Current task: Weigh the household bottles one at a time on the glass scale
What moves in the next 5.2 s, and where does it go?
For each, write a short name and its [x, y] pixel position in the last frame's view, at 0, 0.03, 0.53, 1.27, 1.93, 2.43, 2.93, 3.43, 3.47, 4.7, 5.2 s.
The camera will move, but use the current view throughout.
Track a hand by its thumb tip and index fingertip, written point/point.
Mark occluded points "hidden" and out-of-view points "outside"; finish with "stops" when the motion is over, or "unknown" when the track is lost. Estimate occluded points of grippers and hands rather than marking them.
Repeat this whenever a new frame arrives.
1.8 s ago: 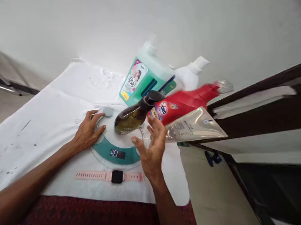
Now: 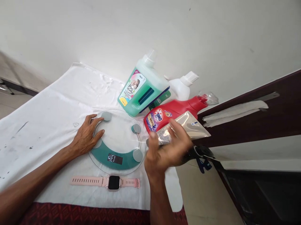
green detergent jug: [142, 88] [142, 88] [138, 87] [140, 102] [148, 116] [152, 110] [152, 110] [152, 110] [152, 110] hidden [102, 64]
left hand: [103, 129]/[103, 119] [103, 129]/[103, 119] [101, 130]/[103, 119] [100, 129]/[104, 120] [99, 128]/[103, 120] [99, 128]/[104, 120] [101, 126]/[104, 120] [102, 123]/[103, 116] [102, 123]/[103, 115] [97, 126]/[101, 118] [97, 128]/[102, 115]
right hand: [153, 133]/[173, 122] [151, 123]/[167, 115] [146, 81]/[148, 90] [157, 102]/[164, 116] [175, 147]/[167, 146] [132, 167]/[137, 177] [136, 163]/[137, 171] [138, 164]/[137, 165] [138, 164]/[137, 165] unknown

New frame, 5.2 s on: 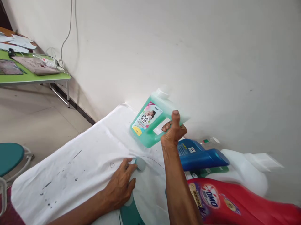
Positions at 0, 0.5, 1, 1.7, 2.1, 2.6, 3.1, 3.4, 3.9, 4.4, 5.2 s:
green detergent jug: [154, 119] [147, 109] [151, 108] stops
blue plastic bottle: [198, 157] [198, 157] [198, 157] [190, 157] [203, 192] [196, 219] [205, 219] [205, 219] [205, 219] [202, 218] [199, 207]
right hand: [176, 110]/[173, 125] [163, 105]/[159, 110] [204, 153]/[243, 166] [201, 149]/[213, 154] [218, 190]/[224, 183] outside/[223, 216] outside outside outside outside/[208, 221] [209, 201]/[217, 194]

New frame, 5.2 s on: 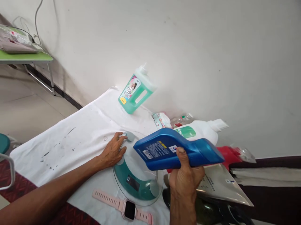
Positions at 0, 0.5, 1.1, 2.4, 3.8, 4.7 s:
dark olive pump bottle: [207, 208] [207, 208] [207, 208] [205, 213] [159, 153] [159, 153]
blue plastic bottle: [172, 150] [130, 97] [129, 98] [132, 97] stops
right hand: [178, 144]/[184, 142] [130, 92]/[142, 92] [131, 90]/[140, 93] [197, 197]/[212, 203] [187, 188]/[172, 184] [167, 179]/[173, 174]

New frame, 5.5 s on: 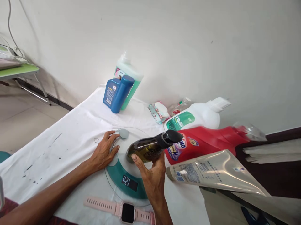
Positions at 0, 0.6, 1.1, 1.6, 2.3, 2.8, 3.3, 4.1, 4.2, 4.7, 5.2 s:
dark olive pump bottle: [148, 148] [152, 98] hidden hidden hidden hidden hidden hidden hidden hidden hidden
gold squeeze tube: [212, 171] [212, 171] [212, 171] [212, 171] [212, 171] [233, 175] [175, 145] [182, 144] [181, 143] [181, 145] [178, 146]
right hand: [134, 154]/[147, 144] [143, 96]/[156, 96] unknown

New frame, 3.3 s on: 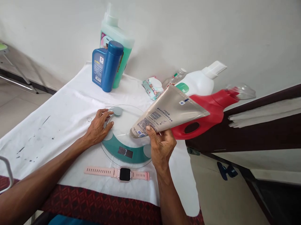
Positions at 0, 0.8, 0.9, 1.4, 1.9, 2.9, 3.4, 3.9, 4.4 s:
gold squeeze tube: [167, 112] [174, 111] [174, 111] [174, 112] [170, 113] [172, 101] [142, 61] [133, 54] [134, 57]
right hand: [147, 127]/[151, 124] [169, 132]/[156, 128] [170, 132]/[157, 128] [170, 135]/[155, 129] [142, 135]/[150, 128] [153, 113]/[155, 112] [134, 71]/[138, 72] [125, 68]/[128, 69] [133, 82]/[139, 78]

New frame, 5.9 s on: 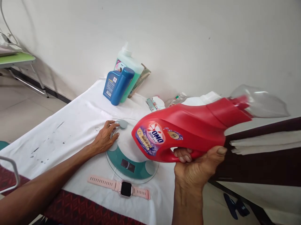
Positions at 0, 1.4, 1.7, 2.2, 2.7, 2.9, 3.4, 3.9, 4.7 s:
red OMO detergent bottle: [183, 133] [163, 127] [163, 127] [163, 127] [163, 127] [163, 127] [158, 129] [166, 117] [146, 93]
right hand: [224, 145]/[194, 150] [175, 156]/[165, 164] [167, 154]/[162, 165] [167, 154]/[162, 165] [168, 155]/[162, 164] [176, 158]/[165, 153] [173, 141]/[166, 152] [190, 117]/[179, 129] [165, 89]/[154, 99]

